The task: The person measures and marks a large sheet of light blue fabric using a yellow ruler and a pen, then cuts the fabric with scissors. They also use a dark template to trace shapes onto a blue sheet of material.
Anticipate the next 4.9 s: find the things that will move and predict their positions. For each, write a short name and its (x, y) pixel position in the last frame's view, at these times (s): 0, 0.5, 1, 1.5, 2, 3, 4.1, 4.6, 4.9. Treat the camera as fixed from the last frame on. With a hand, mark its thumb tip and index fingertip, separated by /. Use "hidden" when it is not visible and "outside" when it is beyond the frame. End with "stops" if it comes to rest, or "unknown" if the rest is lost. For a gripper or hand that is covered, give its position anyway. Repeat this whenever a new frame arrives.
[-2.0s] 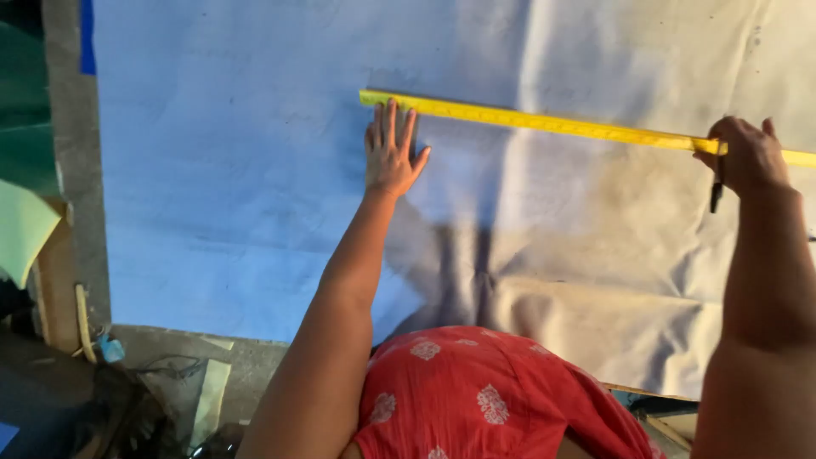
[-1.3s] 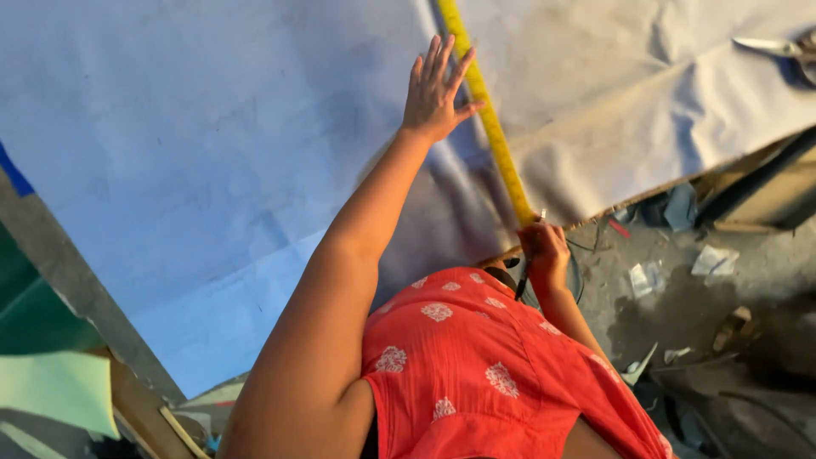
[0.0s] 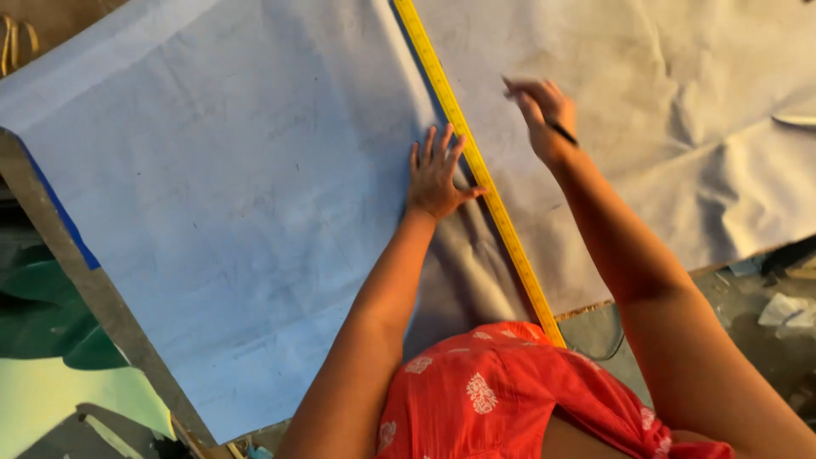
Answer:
long yellow ruler: (465, 147) (480, 162) (522, 228) (382, 176) (293, 91) (240, 89) (279, 68) (479, 144) (681, 123)
pen with black cap: (542, 113) (566, 253) (587, 376) (504, 207) (461, 20) outside outside (585, 229) (703, 255)
left hand: (489, 192)/(463, 134) (492, 188)/(468, 132) (492, 188)/(477, 144) (205, 199)/(145, 201) (166, 157)/(112, 178) (147, 145)/(99, 168) (152, 142)/(102, 163) (319, 266)/(285, 252) (414, 317)/(413, 298)
right hand: (518, 96)/(508, 86) (467, 88)/(470, 99) (570, 366)/(583, 366) (485, 201)/(478, 211) (431, 22)/(429, 9) outside outside (549, 232)/(569, 224) (673, 239)/(688, 253)

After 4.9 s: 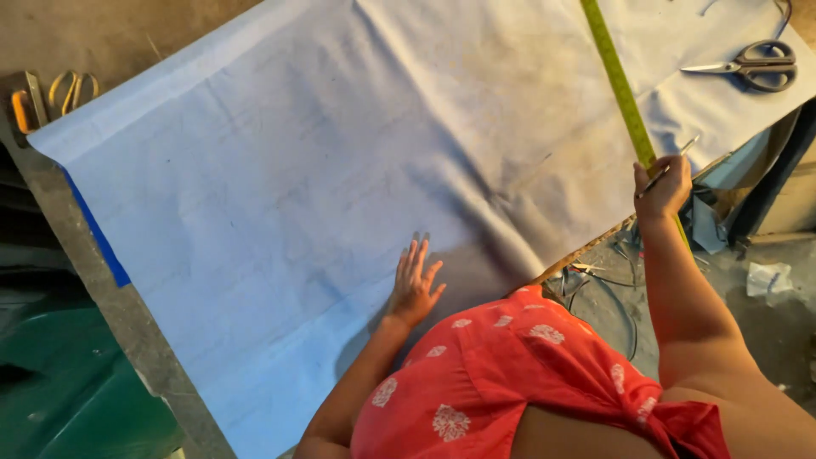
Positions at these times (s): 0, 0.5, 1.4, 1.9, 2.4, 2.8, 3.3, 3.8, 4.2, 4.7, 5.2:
long yellow ruler: (616, 77) (642, 90) (642, 90) (642, 90) (642, 90) (642, 90) (642, 90) (642, 90) (642, 90) hidden hidden
pen with black cap: (667, 167) (560, 115) stops
large dark-handled scissors: (746, 66) (746, 66) (755, 85) (639, 228) (447, 410) (428, 420) (429, 432) (370, 434) (358, 437) (354, 439) (336, 411)
large light blue fabric sheet: (421, 153) (421, 153) (421, 153) (421, 153) (421, 153) (421, 153) (421, 153) (421, 153) (384, 307) (376, 312) (360, 325)
left hand: (443, 283)/(439, 261) (467, 293)/(453, 279) (365, 386)/(376, 401) (390, 380)/(387, 369) (348, 384)/(331, 372) (339, 408)/(318, 385) (323, 391)/(315, 380) (319, 416)/(319, 411) (321, 412)/(321, 411) (321, 414)/(323, 411) (315, 429)/(315, 429)
right hand: (641, 162)/(655, 166) (717, 90)/(720, 56) (763, 113)/(777, 76) (615, 256)/(618, 237) (441, 414)/(446, 426) (448, 458)/(417, 420) (415, 437)/outside (349, 452)/(362, 446) (336, 444)/(349, 441) (334, 441)/(346, 446) (314, 411)/(332, 421)

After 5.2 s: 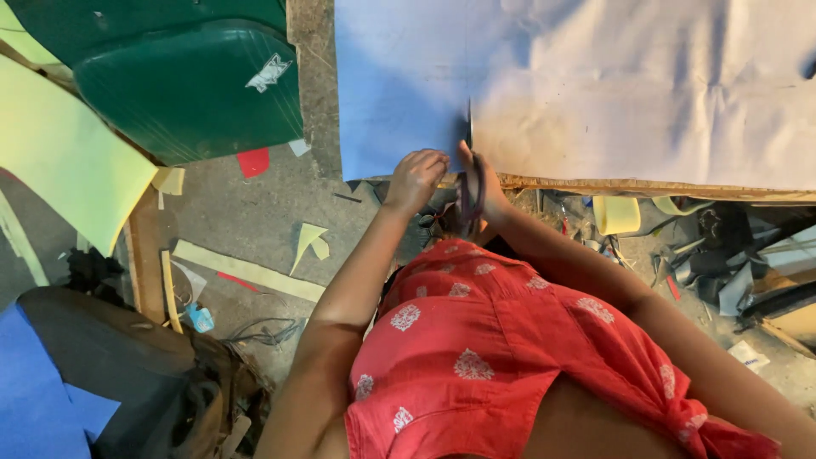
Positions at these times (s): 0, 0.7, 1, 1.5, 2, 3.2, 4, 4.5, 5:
large dark-handled scissors: (471, 166) (468, 71) (467, 18) outside outside outside outside outside (578, 5)
large light blue fabric sheet: (587, 83) (590, 58) (582, 36) outside outside outside outside outside outside
light blue fabric strip: hidden (399, 64) (395, 45) (404, 5) outside (405, 19) (389, 33) (373, 30) (369, 41)
left hand: (448, 166)/(444, 168) (435, 165)/(433, 171) (424, 161)/(426, 162) (404, 159)/(407, 150) (399, 148)/(401, 136) (409, 209)/(413, 199) (412, 224)/(418, 212) (419, 212)/(422, 204) (451, 160)/(446, 145)
right hand: (462, 148)/(459, 174) (449, 36)/(449, 63) outside/(453, 6) outside outside outside outside outside (556, 20)/(562, 16)

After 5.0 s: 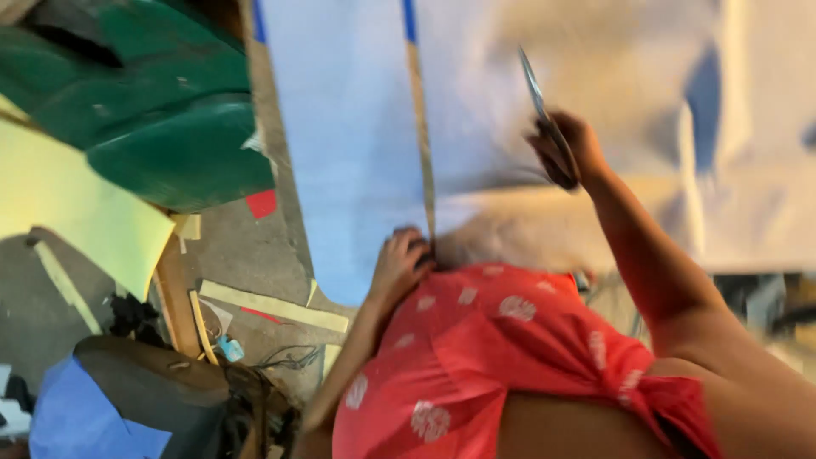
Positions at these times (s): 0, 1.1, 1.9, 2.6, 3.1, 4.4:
large dark-handled scissors: (547, 122) (596, 330) (580, 268) (576, 187) (566, 95) outside
large light blue fabric sheet: (637, 128) (637, 128) (647, 204) (677, 166) (697, 109) (637, 44)
light blue fabric strip: hidden hidden hidden (483, 158) (482, 126) (480, 93)
left hand: (433, 262)/(428, 247) (561, 279)/(565, 275) (557, 283)/(562, 281) (554, 292)/(562, 289) (520, 301)/(529, 294) (522, 186)/(517, 169)
right hand: (526, 138)/(532, 131) (582, 318)/(574, 333) (573, 256)/(567, 263) (561, 170)/(557, 187) (557, 66)/(551, 98) outside

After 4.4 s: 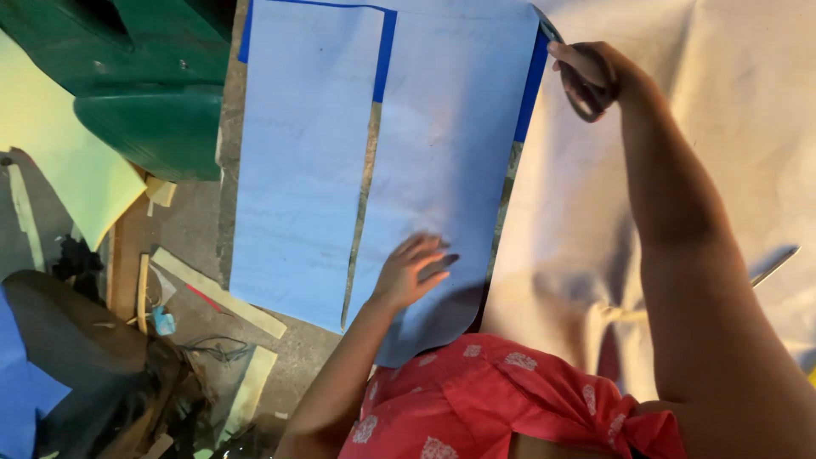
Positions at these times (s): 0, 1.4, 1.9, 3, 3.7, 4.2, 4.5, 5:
large dark-handled scissors: (569, 61) (551, 24) (507, 11) (432, 4) (616, 378) (547, 450) outside outside
light blue fabric strip: (446, 172) (443, 177) (443, 177) (443, 177) (446, 189) (321, 116) (314, 110) (286, 143)
left hand: (445, 279)/(445, 262) (471, 277)/(477, 250) (472, 276)/(478, 246) (471, 275)/(477, 244) (404, 218)/(374, 195) (274, 154)/(253, 138) (274, 160)/(243, 136) (597, 401)/(639, 396)
right hand: (548, 48)/(556, 75) (546, 40)/(548, 45) (487, 30)/(515, 31) (422, 28)/(431, 27) (594, 372)/(608, 365) (527, 444)/(544, 440) outside outside

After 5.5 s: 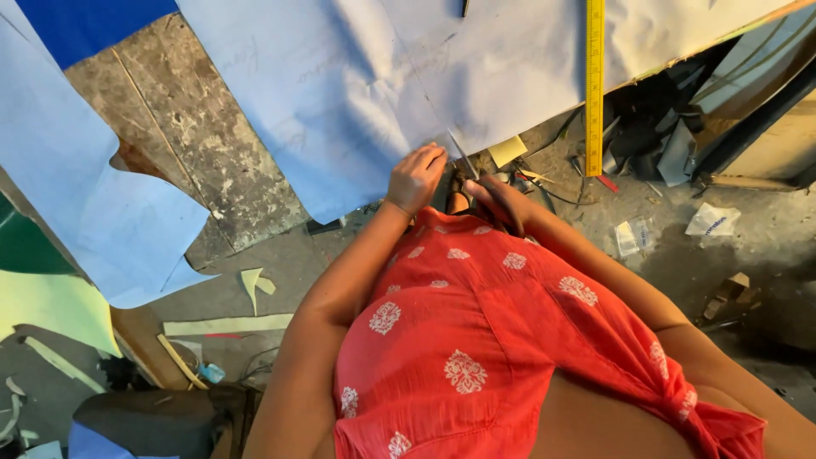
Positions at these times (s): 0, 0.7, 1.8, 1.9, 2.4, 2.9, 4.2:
large dark-handled scissors: (482, 187) (461, 165) (383, 24) (374, 3) outside outside outside
large light blue fabric sheet: (459, 70) (467, 71) outside outside outside outside outside
left hand: (445, 157)/(447, 154) (441, 164)/(443, 161) (382, 178)/(386, 174) (368, 180)/(371, 175) (347, 202)/(346, 196) (349, 210)/(345, 203) (384, 24)/outside
right hand: (463, 183)/(474, 202) (445, 149)/(456, 178) (355, 1)/(377, 29) outside/(367, 9) outside outside outside

